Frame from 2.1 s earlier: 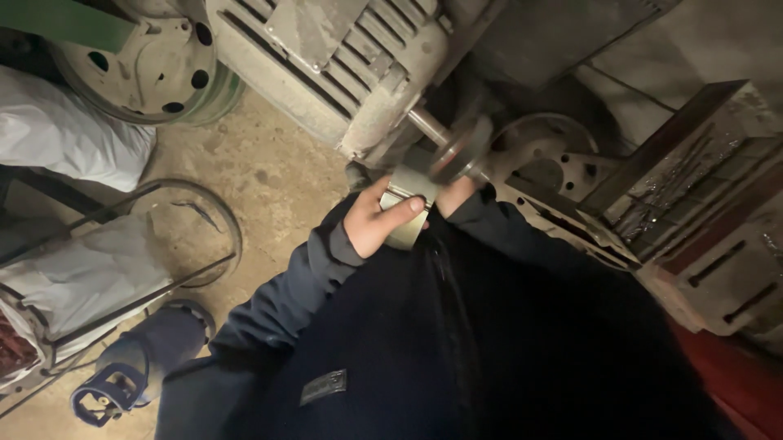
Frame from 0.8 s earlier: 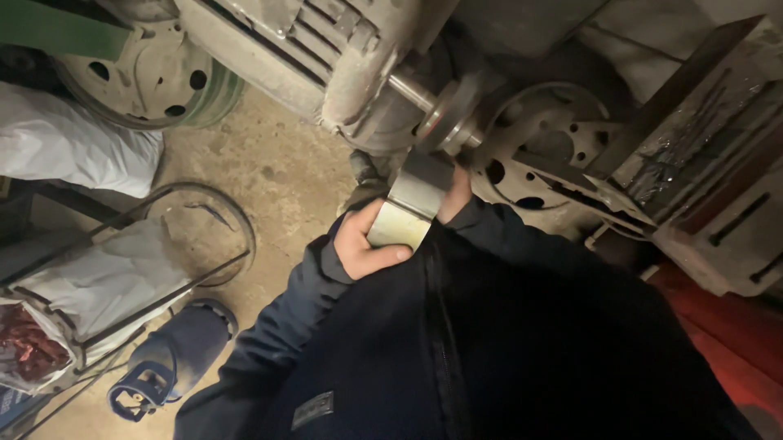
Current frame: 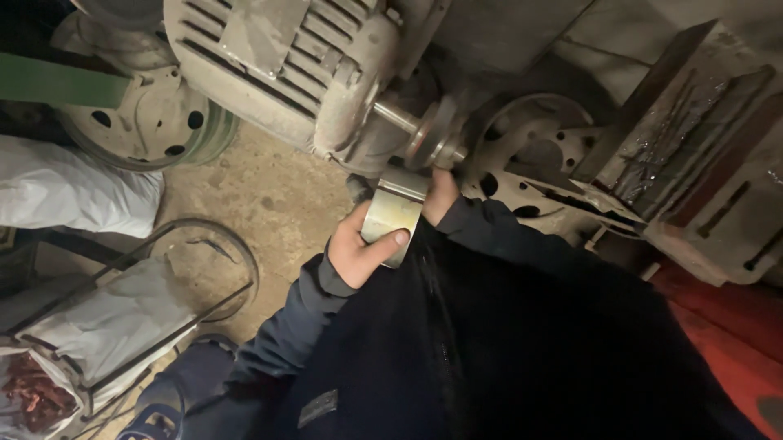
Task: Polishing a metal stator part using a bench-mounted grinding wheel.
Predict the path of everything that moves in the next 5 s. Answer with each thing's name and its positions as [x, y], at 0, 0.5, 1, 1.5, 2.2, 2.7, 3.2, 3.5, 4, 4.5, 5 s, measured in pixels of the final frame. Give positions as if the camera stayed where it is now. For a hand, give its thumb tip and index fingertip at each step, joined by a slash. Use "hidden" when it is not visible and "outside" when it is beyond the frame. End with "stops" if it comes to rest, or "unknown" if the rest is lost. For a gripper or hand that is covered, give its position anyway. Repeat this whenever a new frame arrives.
metal stator ring: [396, 214] [388, 205] [380, 204] [394, 208] [414, 213] [395, 205] [387, 202] [399, 204] [415, 211] [398, 207] [394, 206]
left hand: [402, 235]/[402, 213] [396, 223]/[397, 199] [388, 223]/[388, 200] [402, 230]/[400, 206] [423, 237]/[414, 212] [402, 227]/[393, 202] [394, 221]/[388, 200] [408, 223]/[402, 202] [425, 230]/[419, 207] [404, 224]/[401, 201] [401, 221]/[398, 202]
right hand: [412, 186]/[406, 167] [416, 185]/[412, 168] [404, 181]/[401, 162] [402, 185]/[400, 167] [418, 188]/[414, 171] [407, 185]/[414, 158] [400, 189]/[405, 164] [408, 184]/[413, 162] [421, 190]/[417, 180] [408, 189]/[406, 179] [403, 187]/[401, 169]

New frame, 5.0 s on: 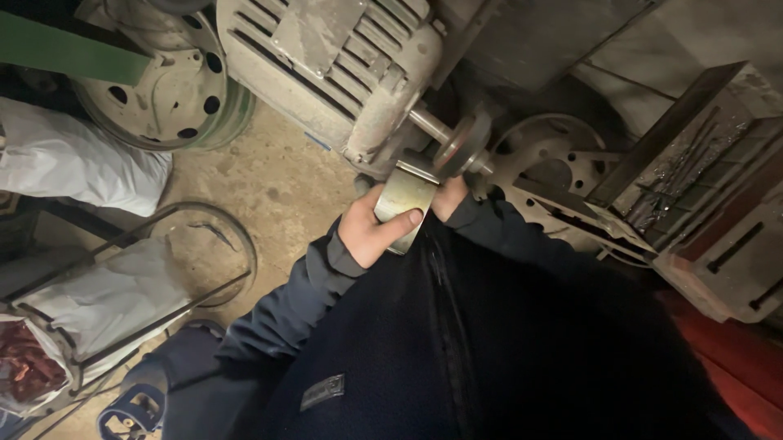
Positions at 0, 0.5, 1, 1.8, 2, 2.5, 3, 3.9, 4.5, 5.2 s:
metal stator ring: [407, 202] [430, 208] [443, 228] [406, 238] [408, 226] [409, 209] [412, 203] [411, 210] [401, 242] [402, 231]
left hand: [417, 216]/[414, 197] [442, 228]/[435, 205] [435, 244]/[440, 231] [384, 194]/[403, 199] [378, 199]/[390, 185] [389, 198]/[395, 172] [395, 185]/[400, 166] [395, 174]/[400, 161] [386, 280]/[377, 213] [378, 265]/[383, 225]
right hand: [416, 185]/[416, 167] [433, 189]/[428, 177] [453, 217]/[455, 190] [444, 271]/[430, 218] [442, 258]/[431, 207] [441, 238]/[435, 200] [447, 228]/[438, 191] [448, 217]/[437, 187] [428, 270]/[429, 212] [457, 226]/[406, 173]

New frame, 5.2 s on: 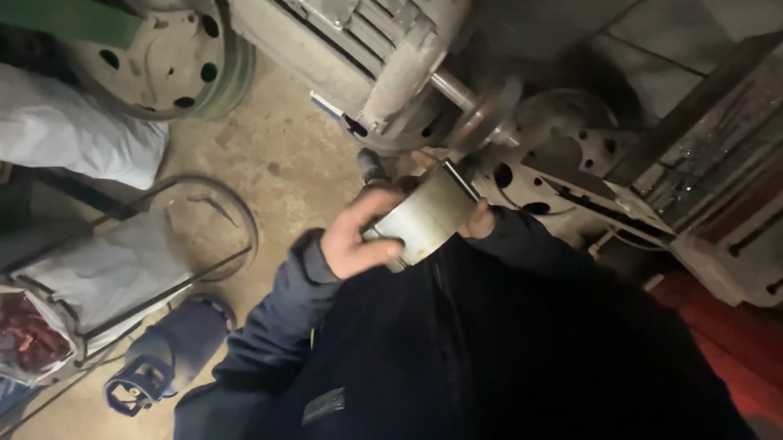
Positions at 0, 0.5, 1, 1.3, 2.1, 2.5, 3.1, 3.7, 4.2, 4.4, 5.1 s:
metal stator ring: [425, 214] [438, 197] [453, 199] [455, 196] [434, 190] [421, 185] [432, 187] [453, 194] [443, 187] [430, 184] [446, 188]
left hand: [401, 250]/[405, 207] [437, 253]/[438, 205] [425, 231]/[451, 195] [449, 247]/[454, 205] [437, 243]/[437, 206] [424, 238]/[423, 201] [435, 239]/[433, 202] [454, 245]/[453, 197] [447, 236]/[442, 190] [433, 234]/[431, 190] [449, 236]/[446, 194]
right hand: [484, 210]/[427, 152] [473, 172]/[435, 156] [489, 177]/[449, 152] [489, 178]/[448, 153] [472, 169]/[447, 150] [460, 164]/[432, 149] [467, 167]/[436, 150] [476, 172]/[450, 161] [468, 164]/[442, 162] [458, 161]/[430, 158] [479, 168]/[447, 162]

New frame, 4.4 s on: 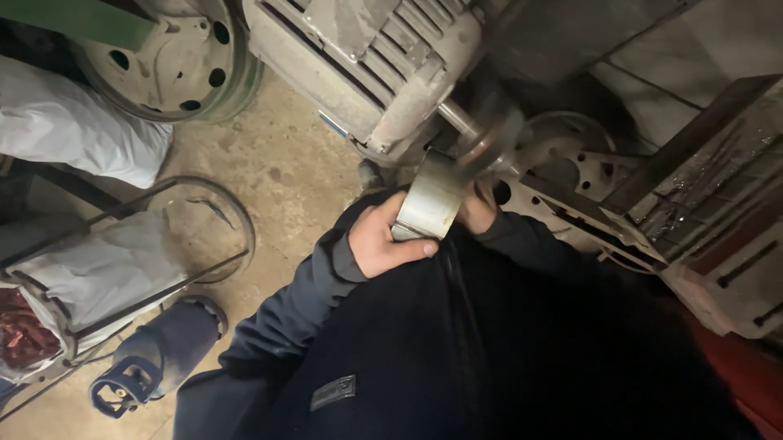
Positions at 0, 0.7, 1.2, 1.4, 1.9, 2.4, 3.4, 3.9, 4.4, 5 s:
metal stator ring: [432, 199] [447, 204] [456, 210] [449, 205] [429, 195] [447, 201] [438, 197] [425, 193] [449, 202] [447, 199]
left hand: [433, 250]/[433, 207] [448, 252]/[448, 211] [462, 255]/[460, 219] [455, 250]/[452, 215] [434, 241]/[431, 205] [452, 244]/[453, 205] [445, 238]/[444, 206] [430, 231]/[430, 196] [456, 237]/[452, 207] [456, 233]/[453, 200]
right hand: [459, 177]/[433, 173] [480, 185]/[448, 177] [490, 189]/[456, 179] [479, 184]/[452, 177] [465, 174]/[420, 163] [484, 181]/[442, 165] [477, 173]/[439, 170] [460, 170]/[420, 158] [485, 177]/[450, 165] [485, 174]/[454, 162]

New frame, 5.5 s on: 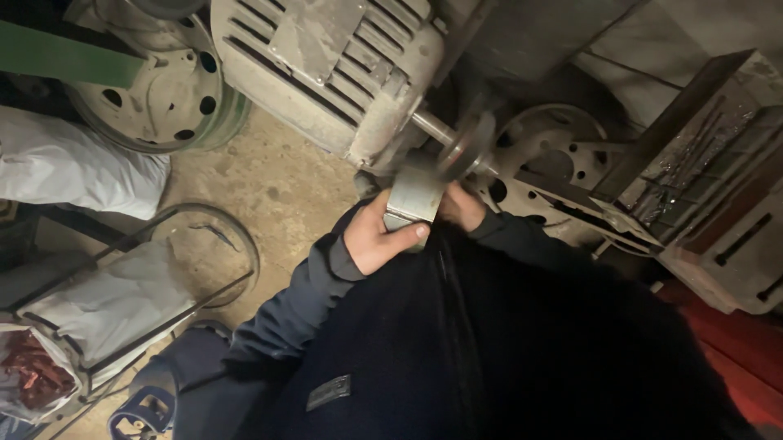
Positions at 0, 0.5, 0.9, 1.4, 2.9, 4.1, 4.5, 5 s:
metal stator ring: [415, 199] [427, 200] [444, 204] [431, 199] [460, 215] [440, 253] [443, 267] [436, 274]
left hand: [423, 231]/[417, 198] [435, 231]/[429, 202] [456, 235]/[448, 204] [441, 227]/[433, 199] [467, 246]/[460, 223] [441, 285]/[424, 230] [438, 291]/[427, 244] [432, 294]/[423, 246]
right hand: [448, 174]/[414, 170] [462, 172]/[427, 165] [479, 177]/[444, 167] [467, 171]/[433, 162] [497, 190]/[453, 176] [458, 285]/[457, 210] [451, 296]/[449, 230] [444, 300]/[447, 236]

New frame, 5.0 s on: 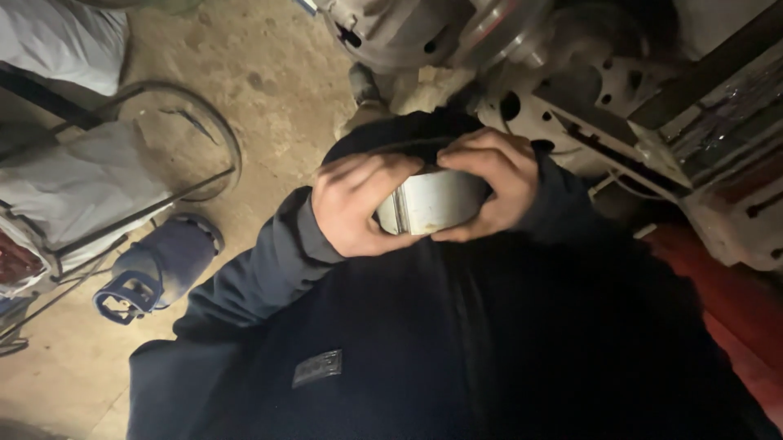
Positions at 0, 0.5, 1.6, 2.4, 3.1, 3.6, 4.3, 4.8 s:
metal stator ring: [428, 200] [428, 195] [423, 198] [441, 140] [441, 134] [424, 122] [409, 113] [423, 123]
left hand: [420, 223]/[417, 165] [419, 219]/[416, 163] [392, 217]/[393, 187] [432, 188]/[441, 148] [453, 174]/[444, 137] [434, 157]/[429, 123] [420, 145]/[421, 105] [438, 154]/[436, 117]
right hand: [432, 231]/[449, 155] [431, 230]/[447, 150] [437, 237]/[444, 158] [500, 127]/[448, 71] [479, 114]/[466, 112] [468, 99]/[456, 103] [453, 91]/[445, 75] [466, 98]/[454, 106]

